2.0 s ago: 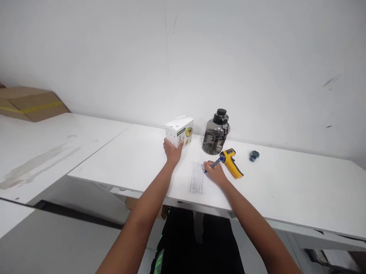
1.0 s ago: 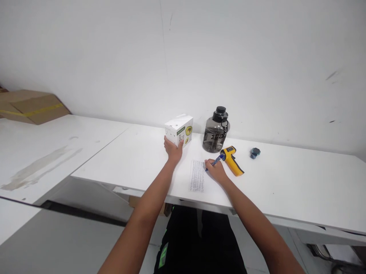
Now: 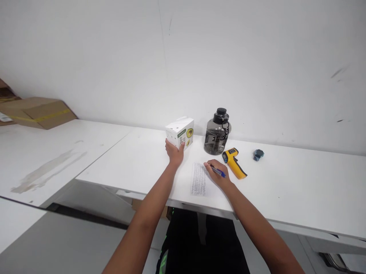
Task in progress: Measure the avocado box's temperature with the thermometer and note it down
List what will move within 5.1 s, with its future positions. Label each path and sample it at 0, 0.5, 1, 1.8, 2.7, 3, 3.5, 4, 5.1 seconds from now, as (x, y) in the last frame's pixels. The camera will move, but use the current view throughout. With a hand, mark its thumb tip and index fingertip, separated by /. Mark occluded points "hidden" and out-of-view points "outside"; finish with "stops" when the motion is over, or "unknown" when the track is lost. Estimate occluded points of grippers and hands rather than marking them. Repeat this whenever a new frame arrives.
white avocado box: (180, 132) (180, 132) (178, 136) (180, 132) (192, 142) stops
blue pen: (218, 171) (202, 174) stops
yellow infrared thermometer: (233, 161) (233, 161) (233, 158) (223, 153) (202, 164) (203, 163) stops
left hand: (183, 143)/(167, 137) (183, 143)/(167, 137) (176, 139)/(170, 138) (168, 136)/(175, 131) (184, 143)/(181, 139) (185, 144)/(180, 139) stops
right hand: (207, 163)/(207, 167) (215, 162)/(213, 154) (225, 160)/(235, 155) (225, 160)/(225, 148) (202, 170)/(202, 160) (201, 170)/(202, 157) (204, 168)/(204, 156) (206, 167)/(205, 157) (208, 165)/(206, 157)

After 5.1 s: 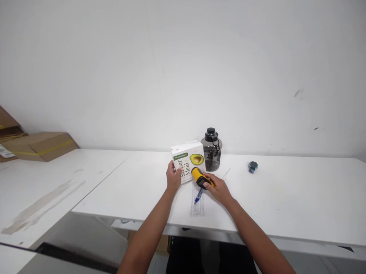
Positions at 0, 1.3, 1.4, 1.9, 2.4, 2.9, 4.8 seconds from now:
white avocado box: (188, 161) (190, 161) (191, 160) (194, 159) (188, 156) (188, 157) (177, 159)
left hand: (181, 167)/(178, 160) (182, 166)/(178, 161) (183, 166)/(178, 160) (185, 166)/(179, 160) (182, 165)/(175, 160) (184, 167)/(176, 162) (176, 162)/(167, 162)
right hand: (204, 182)/(202, 175) (206, 181)/(205, 175) (206, 181)/(205, 175) (208, 182)/(208, 175) (209, 178)/(208, 170) (214, 175)/(211, 165) unknown

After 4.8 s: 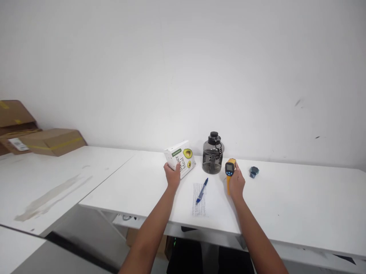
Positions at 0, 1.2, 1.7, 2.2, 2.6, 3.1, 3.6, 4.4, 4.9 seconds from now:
blue pen: (202, 192) (221, 173) (216, 185) (216, 186) (214, 186) (215, 185) (214, 186) (214, 186) (219, 184)

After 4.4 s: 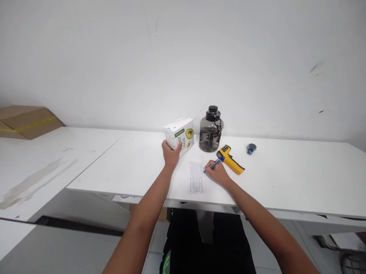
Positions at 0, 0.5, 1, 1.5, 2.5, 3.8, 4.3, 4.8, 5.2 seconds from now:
white avocado box: (179, 135) (179, 135) (179, 136) (179, 135) hidden (193, 143) stops
blue pen: (213, 165) (218, 163) (208, 168) (199, 161) stops
yellow infrared thermometer: (230, 158) (230, 158) (230, 158) (230, 158) (226, 154) (213, 156) stops
right hand: (206, 167)/(208, 170) (207, 163)/(207, 166) (210, 163)/(207, 156) (216, 159)/(216, 153) (222, 161)/(226, 157) (210, 163)/(210, 160) (210, 163)/(212, 162) (211, 164)/(212, 161) (212, 165)/(211, 158)

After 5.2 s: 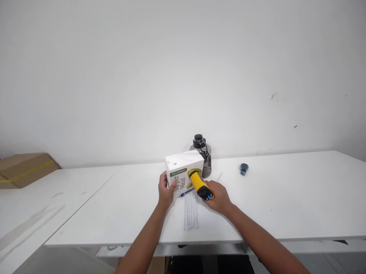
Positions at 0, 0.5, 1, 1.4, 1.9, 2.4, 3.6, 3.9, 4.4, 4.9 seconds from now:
yellow infrared thermometer: (200, 185) (200, 185) (202, 185) (203, 185) (203, 185) (205, 185) (206, 183) (211, 178) stops
right hand: (204, 194)/(203, 186) (204, 194)/(202, 185) (205, 193)/(203, 185) (205, 192)/(204, 184) (206, 192)/(205, 185) (206, 193)/(206, 186) (206, 192)/(208, 189) (208, 190)/(214, 187) stops

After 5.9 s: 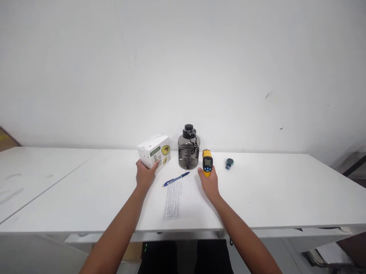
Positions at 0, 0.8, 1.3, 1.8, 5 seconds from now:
blue pen: (177, 180) (177, 180) (177, 180) (177, 180) (194, 187)
yellow infrared thermometer: (208, 163) (207, 163) (208, 163) (207, 163) (207, 174)
right hand: (200, 168)/(203, 168) (200, 167)/(203, 168) (200, 167)/(203, 169) (200, 168)/(203, 168) (182, 187)/(188, 194)

